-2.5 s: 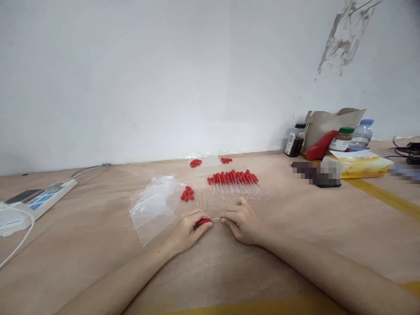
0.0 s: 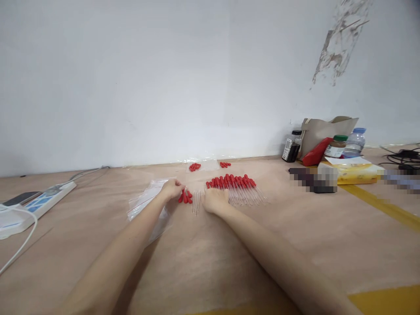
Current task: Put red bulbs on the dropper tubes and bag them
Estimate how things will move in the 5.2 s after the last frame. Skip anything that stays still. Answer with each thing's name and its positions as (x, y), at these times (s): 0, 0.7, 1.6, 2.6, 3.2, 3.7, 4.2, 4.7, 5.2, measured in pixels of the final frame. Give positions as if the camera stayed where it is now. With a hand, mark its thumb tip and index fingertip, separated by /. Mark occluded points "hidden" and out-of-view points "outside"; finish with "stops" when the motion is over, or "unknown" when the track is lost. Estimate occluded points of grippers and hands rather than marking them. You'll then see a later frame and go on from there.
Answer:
red rubber bulb: (179, 185) (199, 211) (205, 218) (208, 229) (252, 193) hidden hidden hidden hidden
clear dropper tube: (205, 197) (225, 204) (216, 218) (217, 227) (245, 201) hidden hidden hidden hidden
red rubber bulb: hidden hidden hidden hidden hidden hidden (182, 200) (177, 200) (174, 195)
left hand: (186, 186)/(183, 189) (203, 210)/(199, 210) (209, 219)/(210, 220) (211, 228)/(214, 228) (174, 195)/(171, 189) (177, 199)/(176, 195) (180, 202)/(180, 198) (182, 200)/(182, 197) (174, 195)/(180, 193)
right hand: (206, 195)/(210, 199) (230, 207)/(225, 207) (226, 219)/(220, 219) (224, 224)/(220, 227) (245, 193)/(245, 198) (217, 186)/(220, 191) (206, 193)/(210, 198) (194, 198)/(201, 197) (201, 193)/(205, 195)

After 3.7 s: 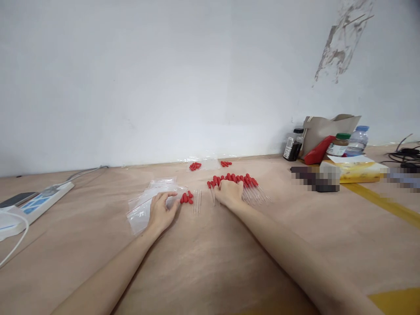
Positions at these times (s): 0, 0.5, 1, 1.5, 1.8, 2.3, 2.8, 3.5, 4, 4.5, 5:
red rubber bulb: hidden (183, 200) (178, 200) (175, 195) (197, 200) (211, 214) (209, 216) (211, 225) (210, 226) (250, 190) hidden
clear dropper tube: hidden hidden hidden (203, 193) (226, 195) (226, 210) (222, 215) (223, 222) (222, 223) (244, 198) hidden
left hand: (178, 200)/(177, 196) (180, 202)/(180, 198) (183, 201)/(183, 197) (175, 196)/(180, 194) (197, 206)/(199, 205) (209, 217)/(215, 215) (212, 218)/(214, 215) (215, 225)/(219, 226) (215, 227)/(220, 225) (180, 199)/(178, 200) (185, 204)/(181, 199)
right hand: (218, 186)/(221, 191) (207, 193)/(211, 198) (195, 198)/(202, 197) (202, 193)/(207, 195) (233, 198)/(227, 192) (235, 215)/(229, 214) (230, 222)/(226, 221) (232, 221)/(226, 224) (227, 223)/(223, 225) (246, 192)/(247, 198) (229, 184)/(232, 191)

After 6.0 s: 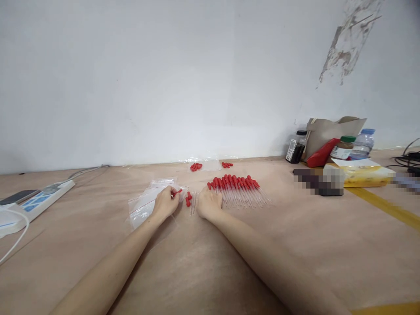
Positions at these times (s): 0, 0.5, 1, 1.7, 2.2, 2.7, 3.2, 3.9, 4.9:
red rubber bulb: (178, 192) (204, 217) (209, 222) (211, 228) (212, 229) (230, 196) hidden hidden hidden
clear dropper tube: (198, 203) (226, 208) (221, 221) (221, 226) (220, 227) (222, 201) hidden hidden hidden
red rubber bulb: (188, 203) (188, 203) (188, 203) (188, 203) (188, 203) (188, 203) (188, 203) (186, 197) (205, 215)
clear dropper tube: hidden hidden hidden hidden hidden (196, 202) (196, 202) hidden (221, 213)
left hand: (179, 193)/(177, 194) (208, 220)/(209, 219) (212, 223)/(215, 222) (214, 228)/(216, 230) (213, 228)/(216, 228) (183, 200)/(182, 196) (182, 205)/(183, 198) (191, 201)/(188, 196) (208, 217)/(210, 214)
right hand: (201, 201)/(203, 194) (236, 211)/(227, 209) (231, 224)/(223, 223) (231, 224)/(225, 225) (225, 226)/(221, 230) (224, 198)/(226, 205) (212, 190)/(217, 194) (200, 202)/(204, 194) (232, 217)/(225, 215)

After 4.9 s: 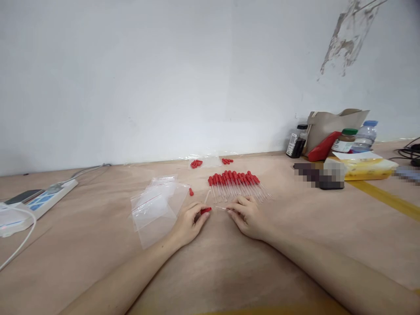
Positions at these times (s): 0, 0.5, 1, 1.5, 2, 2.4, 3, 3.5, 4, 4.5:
red rubber bulb: (205, 210) (207, 213) (209, 219) (209, 219) (206, 223) (206, 224) (240, 187) hidden hidden hidden
clear dropper tube: (221, 208) (219, 213) (220, 217) (219, 218) (218, 221) (217, 221) (234, 195) hidden hidden hidden
left hand: (208, 213)/(211, 210) (210, 215)/(212, 213) (211, 219)/(215, 219) (212, 221)/(213, 221) (214, 224)/(214, 223) (215, 225)/(215, 223) (186, 197)/(184, 190) (187, 201)/(186, 195) (191, 190)/(186, 195) (195, 188)/(192, 191)
right hand: (232, 212)/(226, 210) (228, 216)/(220, 214) (228, 217)/(222, 219) (228, 218)/(228, 224) (228, 220)/(227, 225) (225, 221)/(224, 225) (234, 185)/(238, 193) (225, 182)/(228, 187) (199, 198)/(208, 198) (212, 198)/(215, 199)

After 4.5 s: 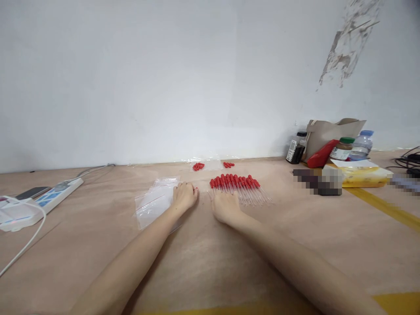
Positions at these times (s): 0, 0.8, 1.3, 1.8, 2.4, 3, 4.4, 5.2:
red rubber bulb: (197, 199) (207, 214) (211, 222) (210, 223) (211, 217) (208, 183) (205, 185) (205, 185)
clear dropper tube: hidden (219, 213) (220, 220) (220, 222) (217, 217) hidden (206, 197) (206, 197)
clear zip bag: (152, 216) (152, 216) (152, 216) (152, 216) (152, 216) (161, 222) (217, 232) (217, 233)
left hand: (197, 189)/(194, 193) (210, 215)/(212, 215) (214, 223)/(215, 224) (215, 225)/(215, 225) (211, 218)/(214, 217) (169, 198)/(159, 200) (208, 241)/(215, 219) (203, 245)/(210, 219)
right hand: (214, 200)/(217, 201) (229, 216)/(224, 217) (229, 218)/(221, 220) (230, 221)/(223, 223) (222, 220)/(223, 223) (211, 192)/(213, 196) (238, 225)/(239, 225) (243, 271)/(224, 247)

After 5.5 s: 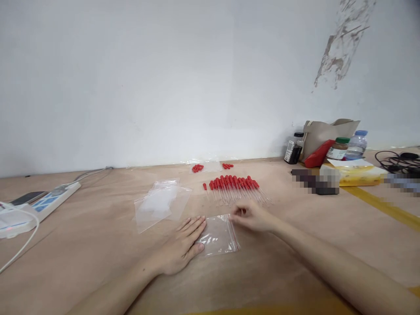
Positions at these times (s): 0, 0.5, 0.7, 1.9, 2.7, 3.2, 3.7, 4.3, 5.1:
red rubber bulb: (205, 186) (196, 188) (212, 167) (255, 212) (236, 224) stops
clear dropper tube: (207, 199) hidden hidden (243, 217) (223, 229) stops
clear zip bag: (217, 235) (217, 237) (217, 237) (224, 227) stops
clear dropper with red bulb: hidden hidden hidden hidden hidden hidden (236, 181) (264, 196) (250, 210)
right hand: (231, 218)/(231, 220) (200, 195)/(198, 188) (211, 181)/(212, 164) (253, 217)/(255, 213) (240, 224)/(237, 224) (240, 180)/(242, 182) (234, 179)/(234, 180) (268, 181)/(270, 179) (255, 206)/(259, 205)

